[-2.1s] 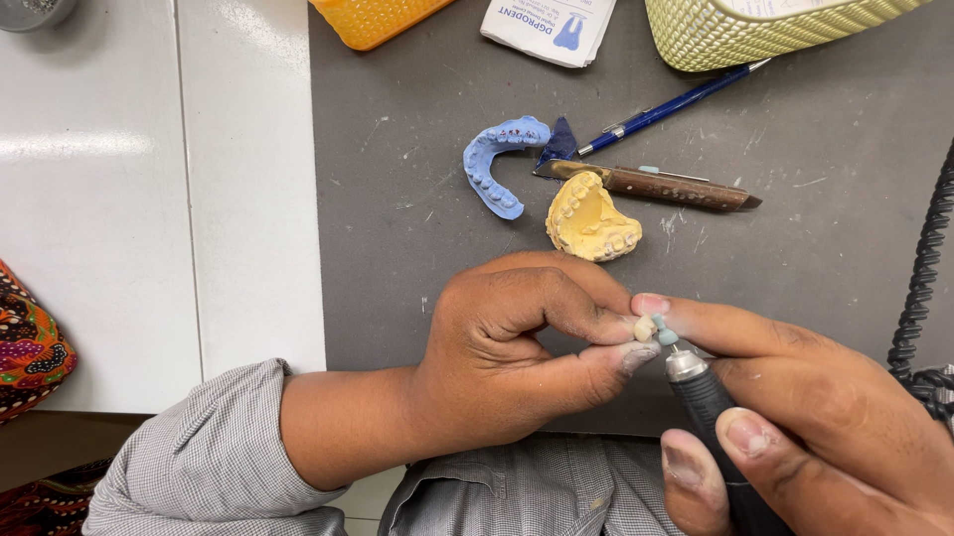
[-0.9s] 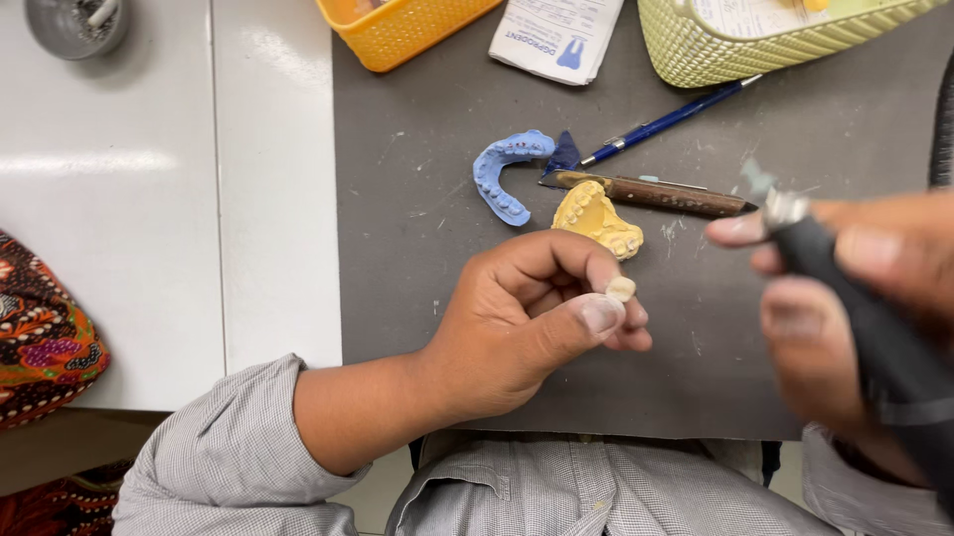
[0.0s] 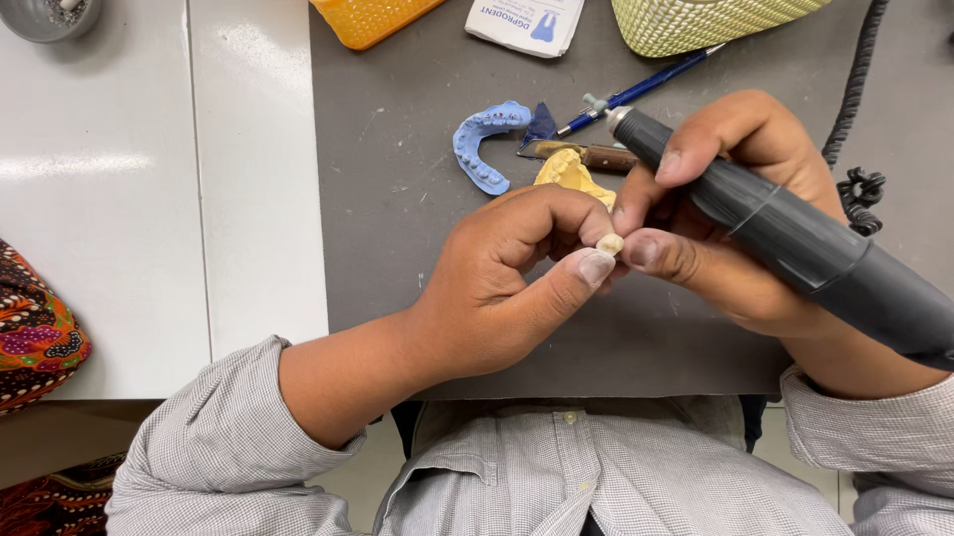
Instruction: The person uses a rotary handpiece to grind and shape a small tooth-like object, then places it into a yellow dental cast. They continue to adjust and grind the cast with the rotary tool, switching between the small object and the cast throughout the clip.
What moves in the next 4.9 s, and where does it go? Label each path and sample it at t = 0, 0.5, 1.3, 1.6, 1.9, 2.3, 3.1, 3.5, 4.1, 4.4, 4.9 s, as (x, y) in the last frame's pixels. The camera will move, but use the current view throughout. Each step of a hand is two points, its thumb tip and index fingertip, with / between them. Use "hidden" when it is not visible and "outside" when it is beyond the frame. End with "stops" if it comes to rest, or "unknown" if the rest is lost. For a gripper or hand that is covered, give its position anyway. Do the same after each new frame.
black rotary handpiece: (790, 238) (792, 233) (784, 178) (788, 209) (788, 195) stops
small ivory dental crown: (610, 244) (617, 256) (606, 246) (632, 229) (645, 203) (645, 224) (644, 275) hidden hidden hidden (655, 290)
yellow dental cast: (571, 176) (571, 176) (571, 176) (571, 176) (571, 176) (571, 176) (571, 176) (598, 246) (603, 242) (599, 237) (625, 282)
left hand: (603, 263)/(600, 264) (602, 275)/(598, 257) (594, 265)/(599, 251) (622, 250)/(624, 237) (625, 227)/(634, 211) (629, 247)/(636, 232) (619, 323)/(616, 257) (591, 312)/(594, 275) (587, 298)/(592, 266) (600, 304)/(602, 270) (628, 349)/(639, 265)
right hand: (651, 253)/(689, 172) (653, 254)/(688, 175) (728, 172)/(752, 131) (814, 221)/(751, 191) (851, 290)/(857, 216) (873, 419)/(844, 369) (663, 292)/(656, 260) (644, 298)/(635, 268) (631, 294)/(626, 269) (636, 298)/(639, 267) (672, 335)/(708, 259)

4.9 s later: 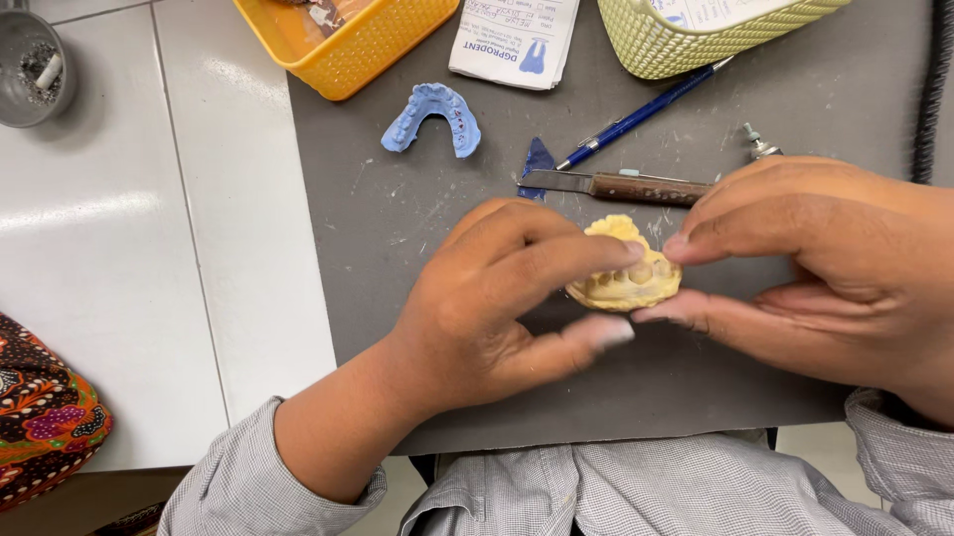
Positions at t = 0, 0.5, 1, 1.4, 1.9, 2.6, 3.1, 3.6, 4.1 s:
small ivory dental crown: (639, 272) (639, 281) (641, 287) (642, 289) (695, 283) (656, 261) (652, 258) (653, 257) (682, 250)
yellow dental cast: (623, 268) (623, 258) (625, 264) (616, 247) (645, 295) (623, 288) (619, 288) (618, 286) (644, 264)
left hand: (618, 333)/(615, 250) (623, 327)/(600, 252) (615, 330)/(592, 272) (609, 322)/(603, 296) (646, 388)/(625, 359) (644, 391)/(624, 351) (640, 387)/(624, 356) (651, 393)/(627, 355) (623, 328)/(576, 272)
right hand: (665, 316)/(689, 237) (662, 322)/(674, 241) (666, 328)/(675, 247) (666, 324)/(675, 248) (729, 291)/(670, 249) (695, 264)/(626, 247) (695, 264)/(622, 249) (694, 261)/(622, 247) (720, 277)/(682, 228)

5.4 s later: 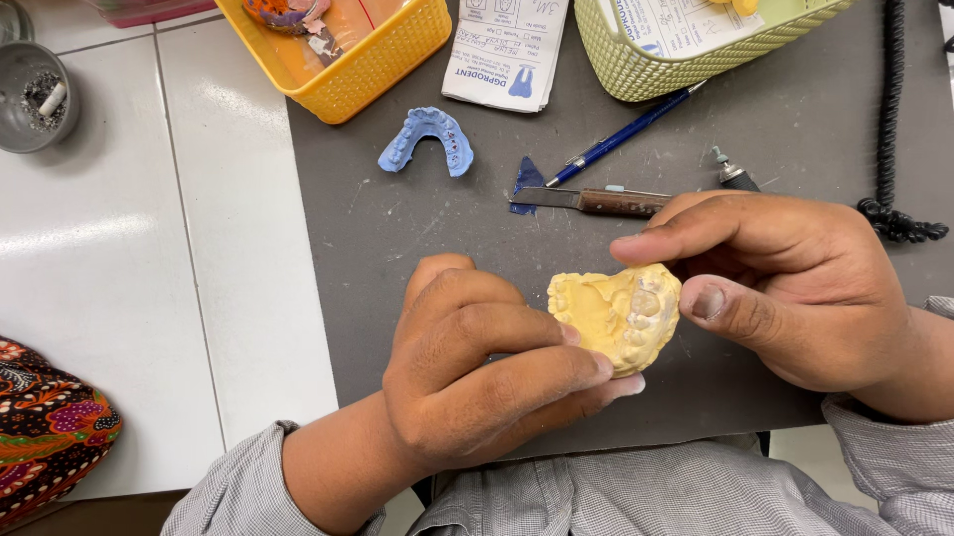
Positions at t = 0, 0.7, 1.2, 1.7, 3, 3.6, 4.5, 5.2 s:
small ivory dental crown: (645, 302) (655, 311) (594, 319) (593, 357) (599, 369) (564, 352) (561, 356) (573, 359)
yellow dental cast: (616, 316) (627, 315) (578, 298) (569, 334) (579, 352) (581, 353) (581, 377) (573, 379)
left hand: (633, 395)/(596, 365) (594, 335)/(564, 278) (603, 386)/(555, 239) (595, 400)/(572, 288) (577, 426)/(566, 309) (526, 376)/(580, 286) (516, 371)/(571, 242) (542, 373)/(569, 240)
right hand: (695, 295)/(634, 251) (695, 366)/(688, 307) (631, 368)/(631, 318) (624, 381)/(623, 339) (647, 420)/(630, 350) (640, 405)/(661, 349) (637, 406)/(634, 355) (610, 390)/(600, 348)

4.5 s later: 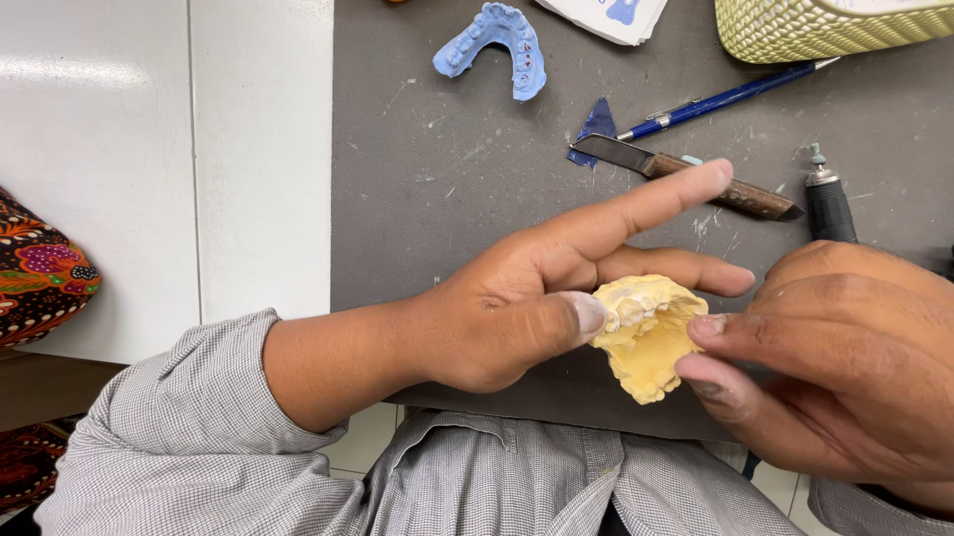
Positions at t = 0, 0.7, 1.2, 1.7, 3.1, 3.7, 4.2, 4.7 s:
small ivory dental crown: (629, 308) (649, 313) hidden hidden (686, 340) hidden hidden hidden
yellow dental cast: (647, 335) (643, 334) (643, 315) (641, 301) (662, 307) (662, 297) (662, 282) (667, 301)
left hand: (602, 309)/(684, 182) (622, 319)/(684, 179) (629, 296)/(685, 183) (642, 274)/(677, 247) (673, 392)/(659, 284) (691, 372)/(671, 299) (668, 348)/(667, 250) (661, 371)/(669, 266)
right hand: (684, 379)/(703, 325) (669, 356)/(684, 307) (661, 307)/(677, 276) (662, 291)/(681, 256) (694, 335)/(724, 317) (714, 338)/(694, 305) (708, 360)/(692, 316) (704, 365)/(696, 328)

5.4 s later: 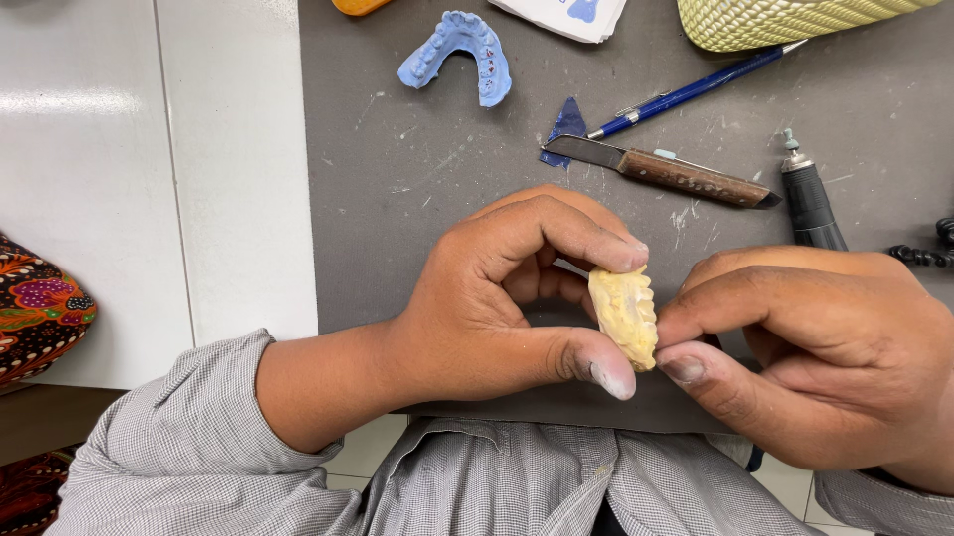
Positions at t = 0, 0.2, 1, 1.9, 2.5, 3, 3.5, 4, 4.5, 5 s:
small ivory dental crown: hidden hidden (571, 219) (551, 221) (559, 228) (480, 207) hidden hidden hidden hidden
yellow dental cast: (623, 314) (622, 315) (601, 268) (583, 268) (595, 271) (538, 177) (549, 230) (556, 261) (566, 252) (574, 257)
wooden-handled knife: (662, 170) (662, 170) (662, 170) (662, 170) (662, 170) (662, 170) (787, 171) (706, 280) (645, 290) (630, 287)
left hand: (614, 379)/(619, 275) (609, 379)/(617, 271) (545, 251)/(602, 182) (513, 210)/(621, 167) (534, 238)/(631, 181) (573, 237)/(548, 55) (607, 272)/(584, 177) (618, 291)/(587, 220) (618, 281)/(583, 247) (621, 283)/(574, 304)
right hand: (674, 364)/(666, 332) (672, 362)/(666, 328) (718, 322)/(719, 273) (681, 341)/(689, 297) (651, 355)/(661, 324) (713, 218)/(740, 166) (774, 225)/(765, 174) (670, 301)/(647, 229) (634, 307)/(651, 271) (624, 312)/(648, 277)

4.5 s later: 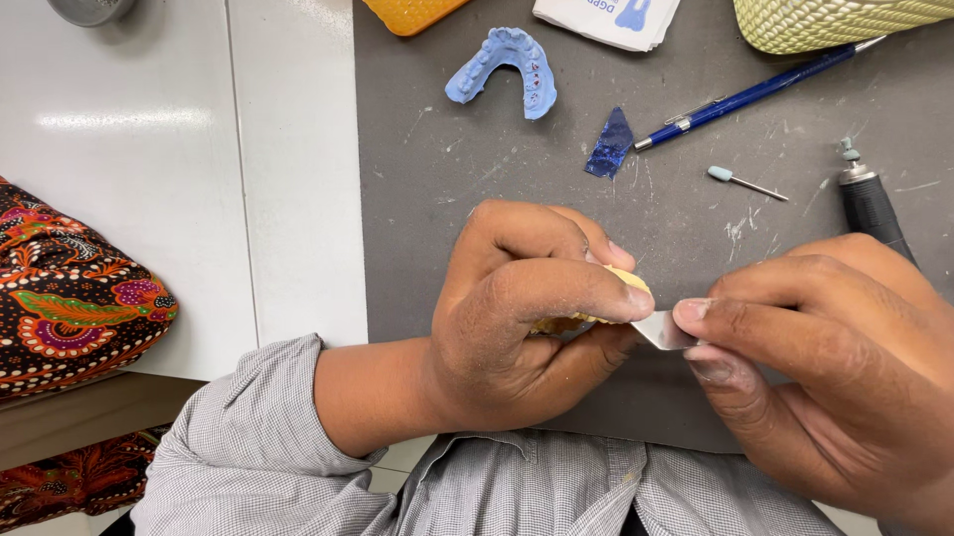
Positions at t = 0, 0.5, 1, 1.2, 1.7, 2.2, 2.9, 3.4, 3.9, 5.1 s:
small ivory dental crown: hidden hidden hidden hidden hidden hidden hidden hidden (627, 310) (677, 339)
yellow dental cast: (604, 295) (613, 296) (587, 303) (586, 307) (599, 313) (602, 322) (617, 348) (615, 349) (658, 289) (639, 307)
wooden-handled knife: (693, 328) (676, 324) (809, 283) (717, 280) (759, 334) (776, 220) stops
left hand: (662, 324)/(621, 296) (665, 322)/(611, 351) (656, 329)/(577, 283) (656, 333)/(580, 286) (659, 345)/(593, 316) (661, 355)/(608, 291) (662, 417)/(633, 263) (661, 407)/(645, 301) (610, 348)/(649, 224) (651, 377)/(664, 206)
right hand: (680, 347)/(699, 313) (669, 350)/(696, 316) (781, 291)/(796, 239) (752, 302)/(752, 259) (693, 379)/(693, 325) (694, 319)/(704, 261) (675, 401)/(704, 379) (682, 413)/(706, 385) (702, 323)/(725, 245) (696, 365)/(694, 298)

